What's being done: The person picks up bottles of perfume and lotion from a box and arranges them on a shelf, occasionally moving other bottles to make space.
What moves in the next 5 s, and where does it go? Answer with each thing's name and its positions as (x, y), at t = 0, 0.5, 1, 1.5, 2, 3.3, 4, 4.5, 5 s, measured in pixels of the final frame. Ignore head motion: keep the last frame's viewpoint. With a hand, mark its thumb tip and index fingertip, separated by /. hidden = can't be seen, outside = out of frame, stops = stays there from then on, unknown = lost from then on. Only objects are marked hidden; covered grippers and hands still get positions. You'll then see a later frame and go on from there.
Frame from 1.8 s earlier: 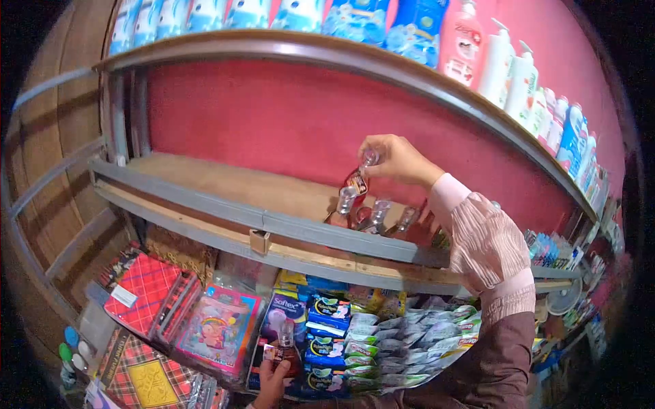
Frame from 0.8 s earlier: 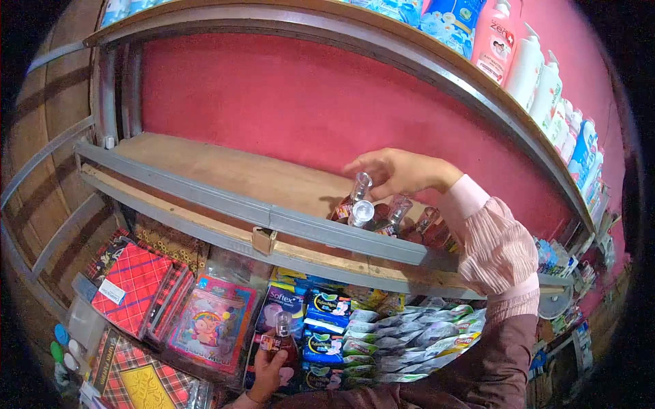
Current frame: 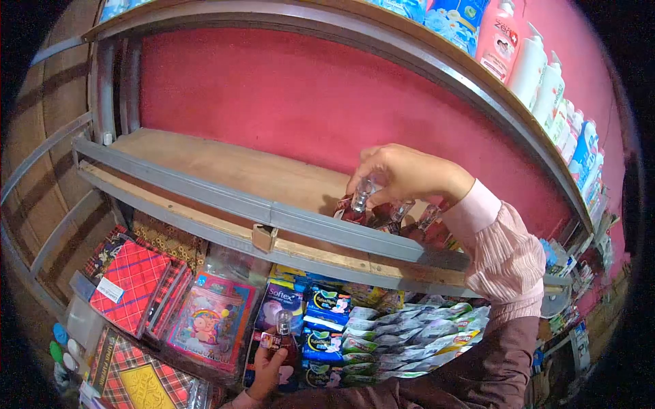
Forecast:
red perfume bottle with clear cap: (280, 344) (281, 344) (301, 335) (332, 343) (471, 156) (413, 216) (446, 219) hidden hidden
left hand: (285, 349)/(279, 329) (284, 349)/(278, 330) (301, 345)/(308, 328) (340, 358)/(334, 334) (338, 344)/(340, 325) (329, 333)/(334, 319) (333, 335)/(339, 326) (417, 392)/(422, 388) unknown
right hand: (377, 208)/(359, 192) (377, 205)/(357, 188) (362, 297)/(345, 272) (353, 343)/(343, 325) (478, 152)/(480, 135) (426, 212)/(415, 204) (493, 188)/(493, 164) outside unknown

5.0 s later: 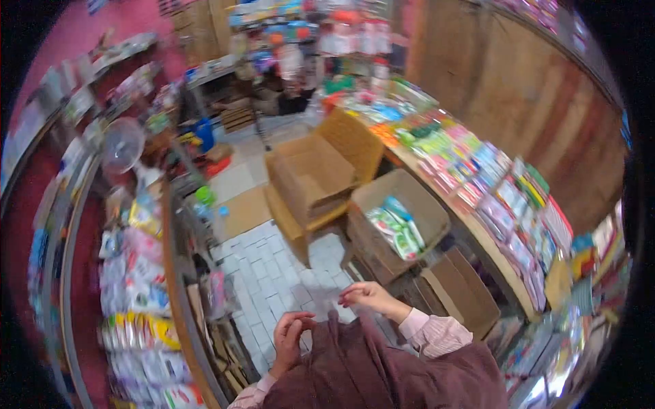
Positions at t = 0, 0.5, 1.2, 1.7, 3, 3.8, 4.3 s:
green perfume bottle with clear cap: hidden hidden (387, 241) (380, 248) (367, 200) (365, 196) (359, 198)
left hand: (296, 320)/(305, 315) (320, 235)/(327, 237) (361, 195)/(364, 199) (367, 194)/(369, 198) (374, 205)/(371, 205) (372, 199)/(369, 201) (366, 202)/(362, 204)
right hand: (348, 298)/(341, 296) (336, 255)/(332, 252) (393, 232)/(394, 234) (377, 246)/(386, 254) (381, 230)/(384, 225) (401, 210)/(396, 213) (407, 214)/(405, 219)

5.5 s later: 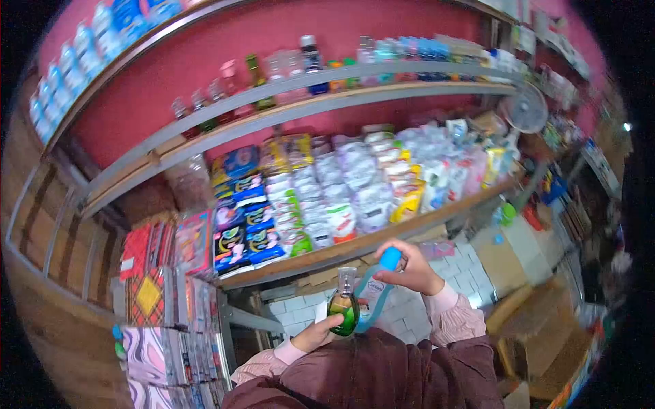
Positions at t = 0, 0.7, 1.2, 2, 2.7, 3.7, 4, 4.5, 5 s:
green perfume bottle with clear cap: (344, 310) (250, 208) (173, 64) (198, 96) (201, 99) hidden hidden hidden hidden
blue cologne bottle with blue cap: (374, 293) (276, 205) (217, 204) (208, 204) (211, 205) (207, 204) (185, 180) (136, 129) (152, 117)
left hand: (341, 315)/(359, 299) (261, 225)/(265, 206) (207, 219)/(217, 210) (194, 214)/(209, 208) (195, 216)/(210, 209) (198, 217)/(206, 208) (191, 197)/(185, 188) (169, 184)/(156, 173) (184, 209)/(185, 200)
right hand: (376, 279)/(378, 259) (247, 180)/(235, 178) (179, 48)/(181, 43) (200, 90)/(197, 90) (203, 92)/(199, 93) (203, 87)/(195, 85) (154, 105)/(152, 100) (138, 116)/(138, 111) (153, 110)/(152, 103)

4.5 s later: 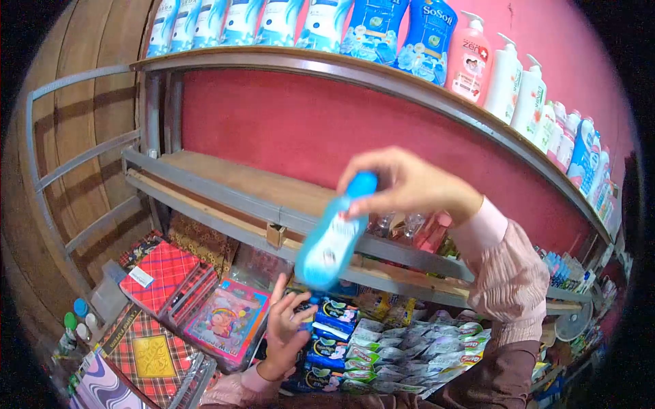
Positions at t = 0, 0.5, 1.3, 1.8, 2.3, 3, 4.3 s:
blue cologne bottle with blue cap: (334, 236) (322, 192) (322, 195) stops
left hand: (309, 329)/(293, 294) (289, 341)/(294, 329) (286, 333)/(294, 323) (291, 339)/(298, 333) (313, 358)/(322, 353) unknown
right hand: (350, 215)/(346, 198) (324, 181)/(326, 166) (322, 186)/(322, 175) (323, 186)/(324, 178) (337, 155)/(340, 127) unknown

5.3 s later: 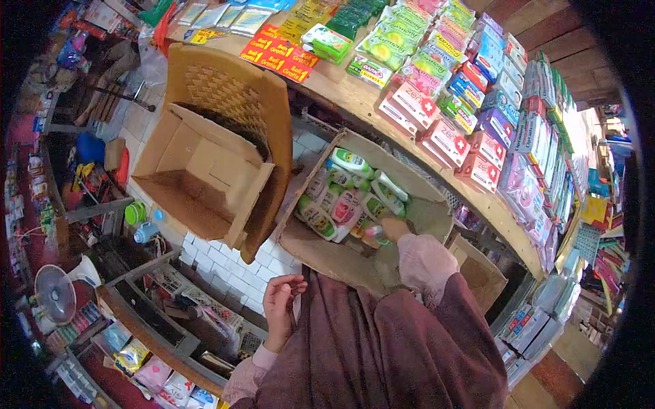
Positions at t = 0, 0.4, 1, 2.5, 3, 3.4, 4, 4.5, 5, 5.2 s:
small pink and white lotion bottle: (372, 232) (344, 217) (306, 284) outside outside outside outside stops
left hand: (284, 283)/(292, 278) (286, 281)/(286, 271) (309, 292)/(301, 274) outside outside outside outside stops
right hand: (378, 234)/(378, 227) (345, 222)/(346, 214) (328, 173)/(325, 175) outside outside outside outside stops

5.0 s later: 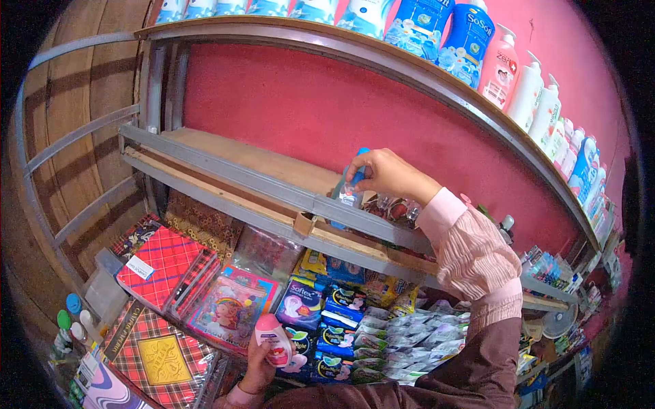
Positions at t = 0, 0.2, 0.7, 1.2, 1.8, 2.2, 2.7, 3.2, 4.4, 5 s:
small pink and white lotion bottle: (273, 340) (274, 339) (306, 323) (317, 142) (296, 185) (294, 185) (294, 182) (339, 186) hidden hidden
left hand: (265, 343)/(275, 325) (264, 340)/(276, 322) (280, 312)/(315, 305) (288, 332)/(302, 315) (286, 329)/(299, 316) (285, 327)/(299, 316) (290, 326)/(302, 318) (328, 350)/(338, 342) unknown
right hand: (359, 189)/(352, 179) (362, 174)/(357, 161) (300, 309)/(284, 291) (329, 122)/(329, 111) (299, 168)/(299, 155) (297, 172)/(296, 157) (300, 169)/(298, 144) (407, 305)/(408, 289) unknown

